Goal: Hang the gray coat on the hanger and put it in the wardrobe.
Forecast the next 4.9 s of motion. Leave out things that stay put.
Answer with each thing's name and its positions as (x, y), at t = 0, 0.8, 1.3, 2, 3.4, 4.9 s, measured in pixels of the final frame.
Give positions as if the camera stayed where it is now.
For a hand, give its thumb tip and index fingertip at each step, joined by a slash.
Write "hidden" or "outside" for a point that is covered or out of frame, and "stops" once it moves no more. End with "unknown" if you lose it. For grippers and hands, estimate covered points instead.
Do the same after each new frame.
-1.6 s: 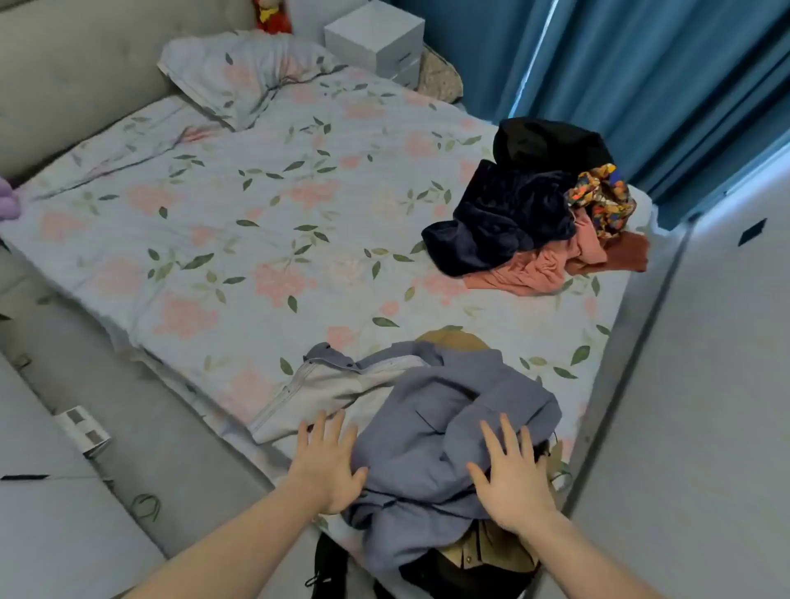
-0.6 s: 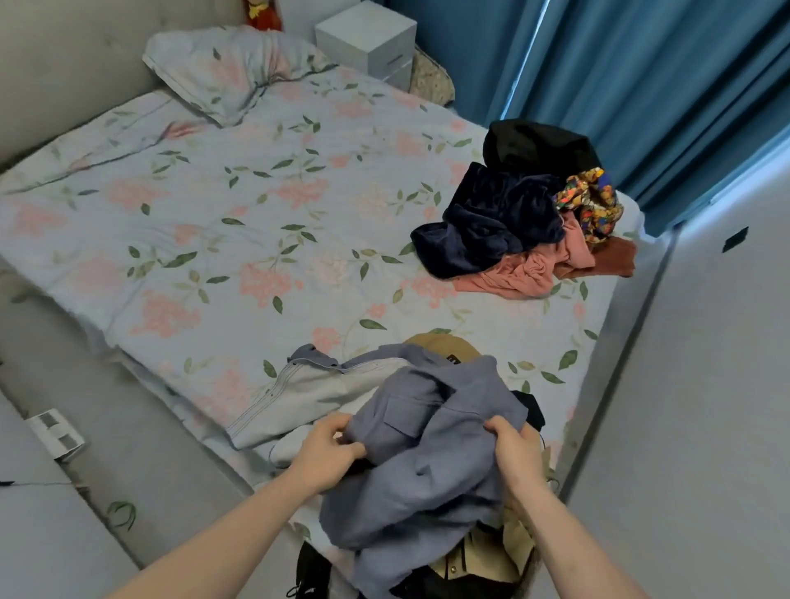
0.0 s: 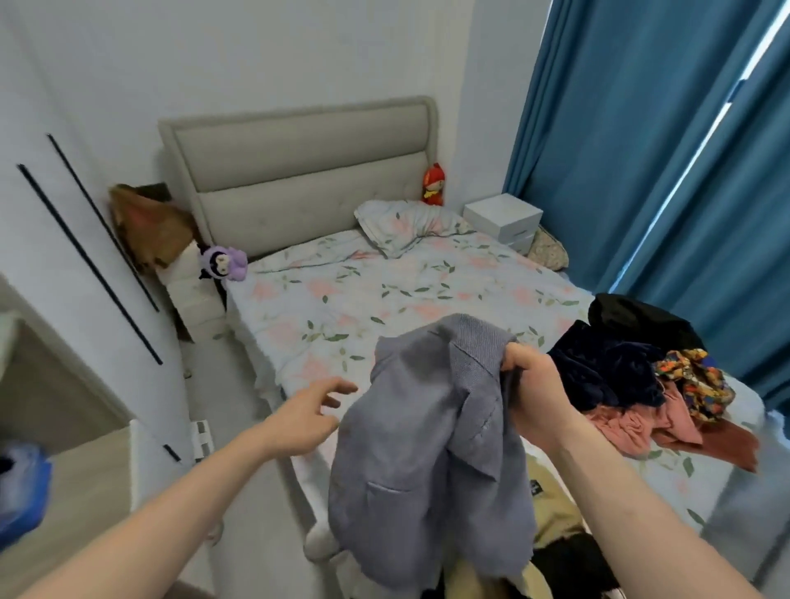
gray coat: (432, 451) (233, 386) (182, 302) (142, 257) (90, 250) (95, 215)
wardrobe door with black handle: (80, 216) (80, 216) (80, 216) (80, 216) outside (77, 89)
left hand: (333, 418)/(358, 390) (153, 282)/(170, 288) (175, 207)/(159, 214) (79, 228)/(93, 237) (58, 237)/(67, 244) (58, 188)/(64, 196)
right hand: (492, 372)/(513, 370) (308, 322)/(313, 327) (206, 239)/(206, 243) (150, 203)/(156, 206) (18, 169)/(12, 163) (146, 140)/(148, 135)

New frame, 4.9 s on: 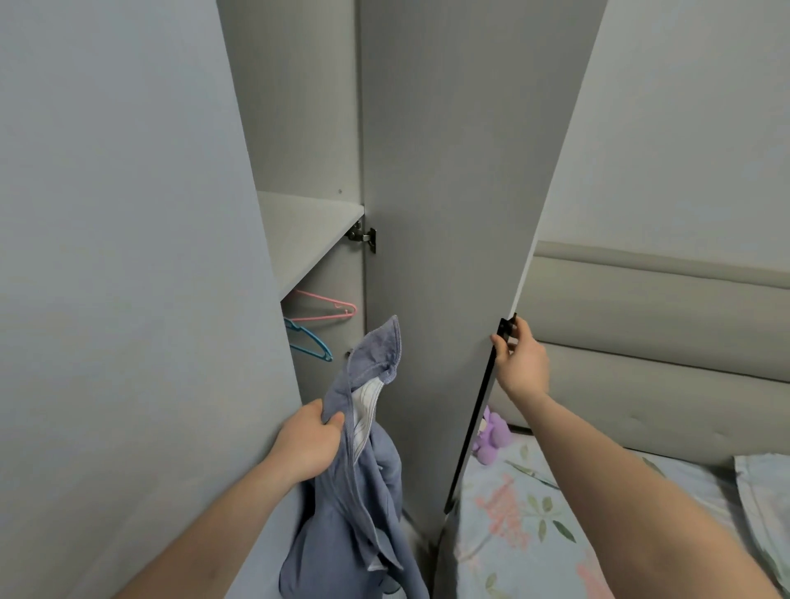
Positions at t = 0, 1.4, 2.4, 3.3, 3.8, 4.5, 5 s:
gray coat: (352, 494) (385, 588) (354, 517) (355, 434) (352, 431) (364, 470) (388, 525)
pink hanger: (321, 306) (321, 306) (321, 306) (313, 306) (310, 308) (385, 319) (423, 404)
left hand: (336, 412)/(337, 422) (412, 497)/(401, 465) (334, 425)/(328, 434) (341, 391)/(339, 392) (342, 390)/(339, 390) (352, 394)/(348, 398) (418, 435)/(402, 445)
right hand: (498, 337)/(505, 325) (426, 413)/(426, 435) (389, 370)/(378, 353) (342, 316)/(340, 299) (333, 319)/(330, 322) (414, 367)/(410, 370) (457, 465)/(466, 487)

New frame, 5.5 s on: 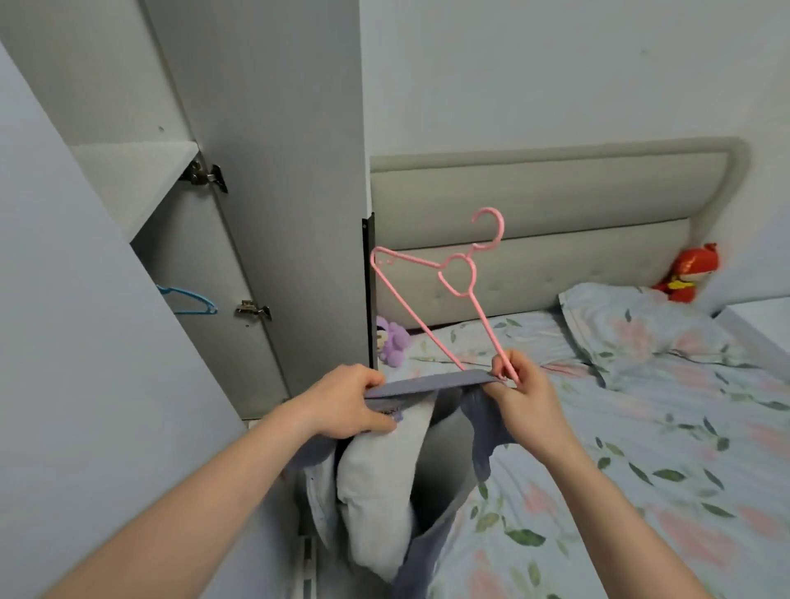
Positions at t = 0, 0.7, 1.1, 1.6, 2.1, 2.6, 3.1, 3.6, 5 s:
gray coat: (401, 482) (480, 483) (451, 452) (438, 449) (437, 437) (466, 433) (509, 456) (505, 473) (520, 421)
pink hanger: (447, 299) (610, 283) (674, 312) (632, 376) (602, 370) (582, 402) (567, 389) (576, 403) (673, 312)
left hand: (393, 424)/(364, 408) (415, 314)/(399, 350) (460, 266)/(444, 293) (436, 258)/(427, 275) (452, 221)/(429, 248) (523, 191)/(515, 226) (597, 220)/(537, 256) (618, 259)/(592, 283) (540, 214)/(499, 216)
right hand: (491, 388)/(498, 384) (633, 377)/(657, 385) (690, 370)/(692, 401) (701, 403)/(729, 461) (667, 402)/(692, 456) (584, 419)/(573, 426) (544, 369)/(542, 407) (550, 380)/(535, 413) (657, 405)/(632, 401)

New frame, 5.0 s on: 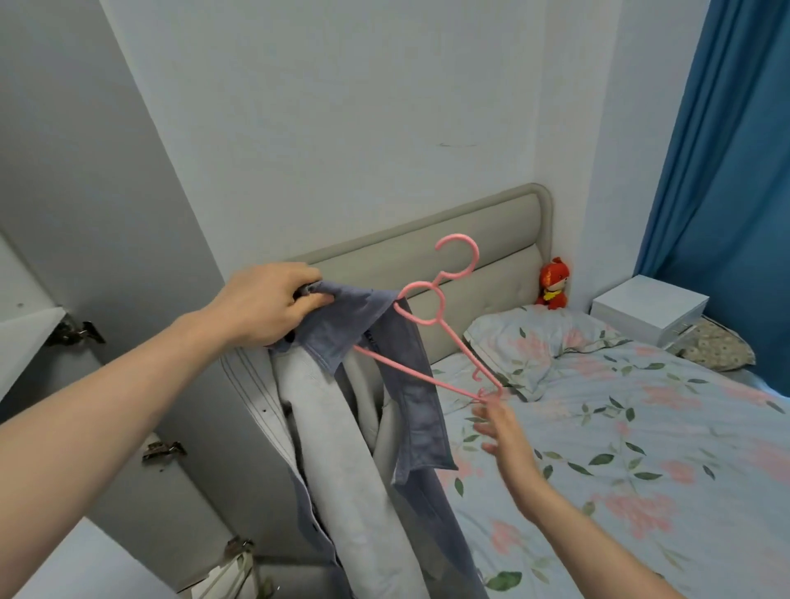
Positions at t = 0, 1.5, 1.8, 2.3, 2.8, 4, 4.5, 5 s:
gray coat: (364, 451) (370, 364) (369, 382) (375, 386) (365, 381) (351, 384) (358, 401) (338, 395)
pink hanger: (417, 331) (353, 238) (359, 247) (357, 244) (376, 257) (396, 261) (339, 276) (324, 266)
left hand: (327, 292)/(297, 302) (252, 245)/(243, 265) (268, 255)/(258, 267) (261, 264)/(241, 278) (287, 261)/(266, 271) (328, 335)/(311, 329) (300, 297)/(290, 275) (279, 281)/(272, 291)
right hand: (477, 398)/(473, 402) (449, 234)/(443, 228) (382, 303)/(391, 300) (383, 311)/(380, 299) (426, 286)/(433, 302) (433, 286)/(436, 301) (398, 288)/(418, 302) (447, 307)/(463, 329)

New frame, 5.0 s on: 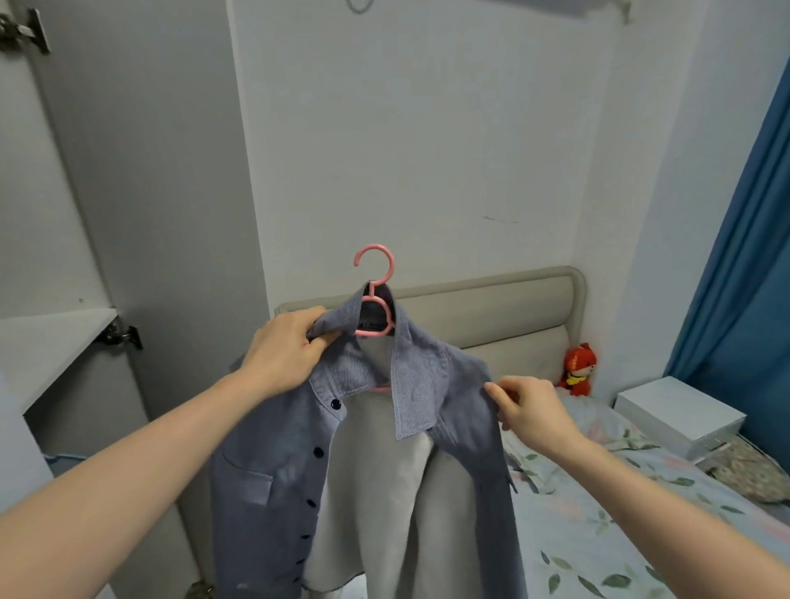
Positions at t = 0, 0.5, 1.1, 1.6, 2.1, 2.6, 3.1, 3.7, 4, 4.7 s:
gray coat: (364, 457) (349, 453) (359, 434) (371, 448) (356, 476) (325, 497) (280, 503) (222, 468) (198, 455) (175, 456)
pink hanger: (374, 324) (354, 323) (363, 300) (356, 276) (363, 338) (309, 387) (258, 398) (178, 383) (143, 383) (150, 383)
left hand: (331, 331)/(323, 339) (311, 329)/(308, 333) (329, 313)/(317, 330) (319, 329)/(324, 328) (322, 358)/(308, 361) (255, 414)/(254, 400) (124, 343)/(125, 334) (80, 344)/(78, 343) (80, 338)/(70, 339) (83, 340)/(73, 331)
right hand: (486, 385)/(499, 411) (459, 374)/(474, 390) (428, 366)/(443, 352) (379, 390)/(389, 398) (419, 375)/(424, 362) (372, 415)/(399, 436) (314, 432)/(336, 452) (234, 404)/(249, 420) (200, 399)/(215, 412) (205, 403)/(221, 412)

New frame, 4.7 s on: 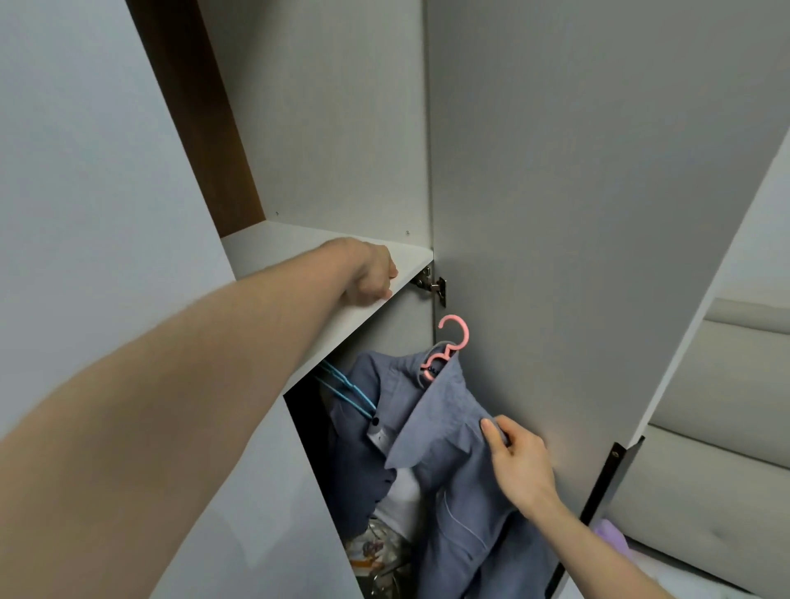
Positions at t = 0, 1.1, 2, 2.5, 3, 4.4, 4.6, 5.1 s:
gray coat: (432, 475) (433, 455) (402, 423) (399, 405) (402, 401) (378, 421) stops
pink hanger: (437, 363) (397, 318) (371, 331) hidden hidden hidden hidden hidden
blue hanger: (346, 390) (346, 390) (346, 390) (346, 390) (346, 390) (345, 386) (367, 401) (484, 505)
left hand: (387, 292)/(386, 274) (389, 294)/(388, 280) (389, 293)/(389, 277) (389, 295)/(383, 279) (390, 295)/(382, 282) (386, 294)/(389, 275) (373, 288)/(376, 288) (462, 387)/(480, 368)
right hand: (486, 422)/(502, 450) (445, 363)/(456, 384) (410, 367)/(419, 382) (410, 342)/(421, 360) (388, 350)/(396, 363) (376, 388)/(373, 403) (416, 409)/(414, 427) (568, 527)/(573, 581)

